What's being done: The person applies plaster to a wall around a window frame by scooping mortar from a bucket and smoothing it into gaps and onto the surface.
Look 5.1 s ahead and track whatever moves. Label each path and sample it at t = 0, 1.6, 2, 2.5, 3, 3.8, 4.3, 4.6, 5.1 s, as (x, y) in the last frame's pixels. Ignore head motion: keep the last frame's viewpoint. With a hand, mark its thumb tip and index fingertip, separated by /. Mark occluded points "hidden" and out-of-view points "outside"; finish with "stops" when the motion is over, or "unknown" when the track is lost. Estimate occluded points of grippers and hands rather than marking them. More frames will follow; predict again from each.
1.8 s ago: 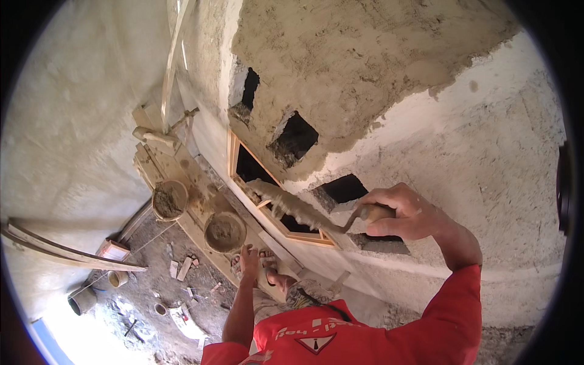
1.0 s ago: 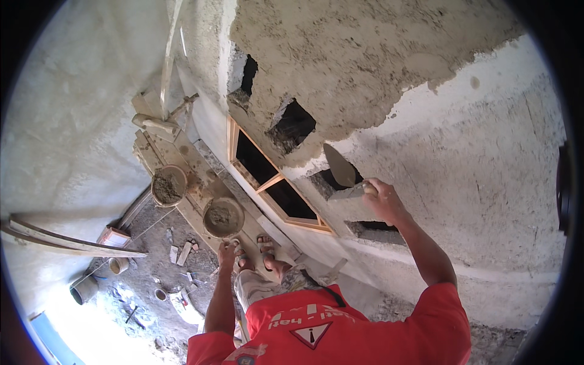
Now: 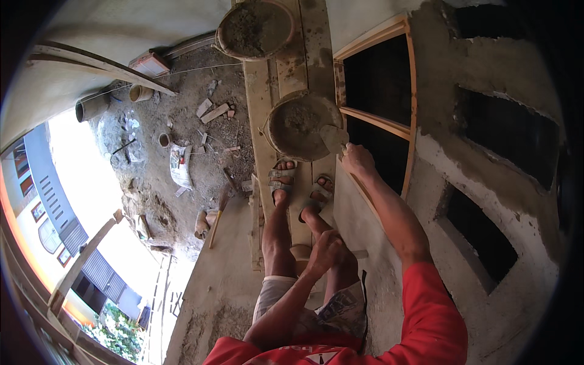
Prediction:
masonry trowel with wooden handle: (338, 143) hidden hidden (336, 154) (313, 135) (504, 152) hidden hidden (347, 157)
left hand: (337, 242)/(335, 232) (344, 223)/(344, 203) (333, 226)/(334, 215) (327, 252)/(327, 245) (325, 248)/(326, 242) (330, 237)/(331, 225) (314, 210)/(314, 198) (296, 218)/(295, 206) (331, 240)/(331, 232)

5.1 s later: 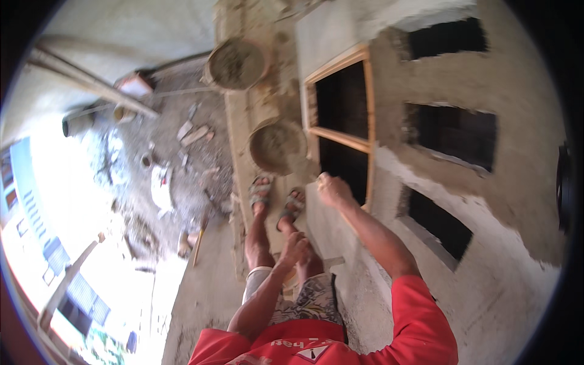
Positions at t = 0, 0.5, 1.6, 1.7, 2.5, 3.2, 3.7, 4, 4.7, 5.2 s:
masonry trowel with wooden handle: (308, 172) (288, 152) (464, 60) (474, 60) (473, 102) (527, 97) (489, 68) (487, 67) (314, 155) (287, 154)
left hand: (303, 241)/(303, 235) (301, 244)/(300, 237) (317, 198)/(312, 191) (318, 197)/(313, 190) (319, 202)/(315, 197) (321, 202)/(317, 196) (320, 200)/(316, 194) (321, 197)/(317, 191) (318, 212)/(314, 206) (312, 217)/(308, 212)
right hand: (321, 185)/(322, 181) (293, 162)/(295, 157) (465, 98)/(467, 85) (487, 101)/(482, 85) (481, 127)/(490, 116) (534, 110)/(534, 114) (505, 100)/(513, 85) (504, 91)/(503, 87) (327, 166)/(329, 160) (295, 166)/(299, 160)

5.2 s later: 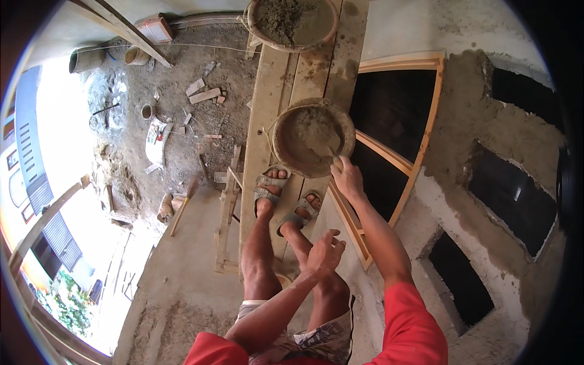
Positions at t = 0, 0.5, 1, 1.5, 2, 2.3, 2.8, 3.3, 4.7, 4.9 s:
masonry trowel with wooden handle: (327, 147) (383, 142) hidden hidden (354, 157) (327, 144) (331, 148) hidden (354, 160) (333, 149)
left hand: (343, 243)/(336, 233) (349, 232)/(344, 221) (355, 213)/(348, 203) (360, 214)/(353, 204) (348, 231)/(342, 221) (344, 239)/(337, 230) (341, 239)/(335, 228) (350, 216)/(343, 207) (342, 235)/(336, 226) (338, 242)/(332, 232)
right hand: (333, 166)/(340, 160) (389, 177)/(395, 170) unknown

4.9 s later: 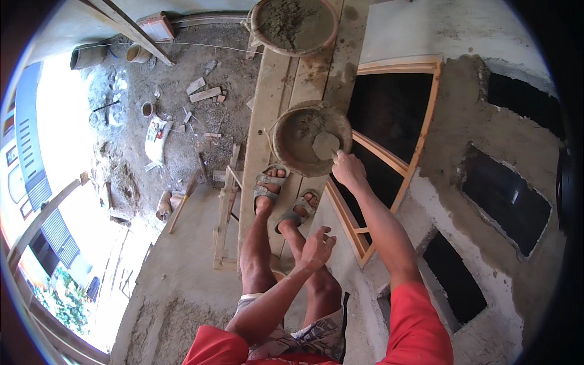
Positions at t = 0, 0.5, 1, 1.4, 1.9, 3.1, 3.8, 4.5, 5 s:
masonry trowel with wooden handle: (328, 150) (326, 153) (547, 141) hidden hidden (324, 150) hidden (501, 228) (330, 162)
left hand: (333, 238)/(327, 229) (330, 241)/(325, 231) (325, 227)/(326, 219) (323, 222)/(321, 209) (293, 210)/(290, 204) (311, 252)/(308, 242) (313, 233)/(313, 223) (313, 251)/(311, 241) (309, 260)/(307, 253)
right hand: (337, 162)/(340, 157) (331, 172)/(336, 167) (539, 205)/(551, 188) unknown

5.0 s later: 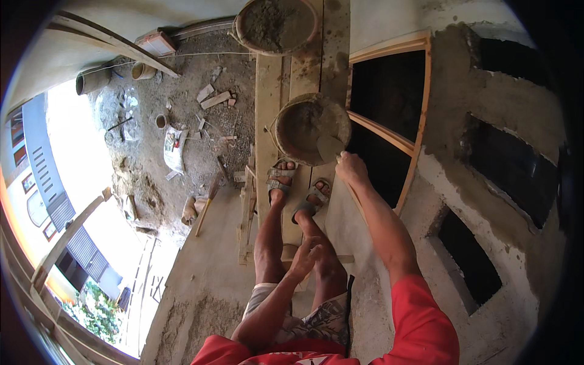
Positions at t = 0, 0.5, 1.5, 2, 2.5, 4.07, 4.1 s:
masonry trowel with wooden handle: (333, 151) (312, 148) hidden hidden (423, 189) (510, 168) (547, 191)
left hand: (320, 246)/(319, 240) (323, 249)/(322, 243) (334, 242)/(335, 232) (313, 217)/(311, 205) (330, 236)/(331, 227) (324, 245)/(326, 234) (324, 246)/(327, 233)
right hand: (340, 161)/(342, 159) (321, 168)/(326, 160) unknown

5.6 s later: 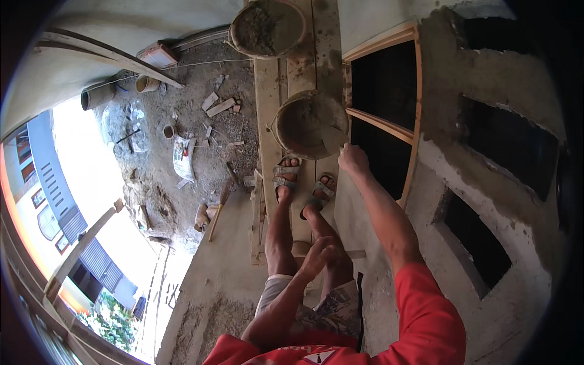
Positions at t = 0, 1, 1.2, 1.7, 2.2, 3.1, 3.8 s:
masonry trowel with wooden handle: (337, 141) (420, 172) hidden hidden (524, 323) (320, 128) (359, 156)
left hand: (333, 256)/(334, 248) (324, 244)/(323, 234) (325, 222)/(326, 211) (326, 213)/(325, 199) (329, 219)/(327, 210) (338, 254)/(337, 241) (327, 247)/(327, 235)
right hand: (342, 159)/(345, 159) (421, 221)/(432, 202) (511, 328)/(530, 311) unknown

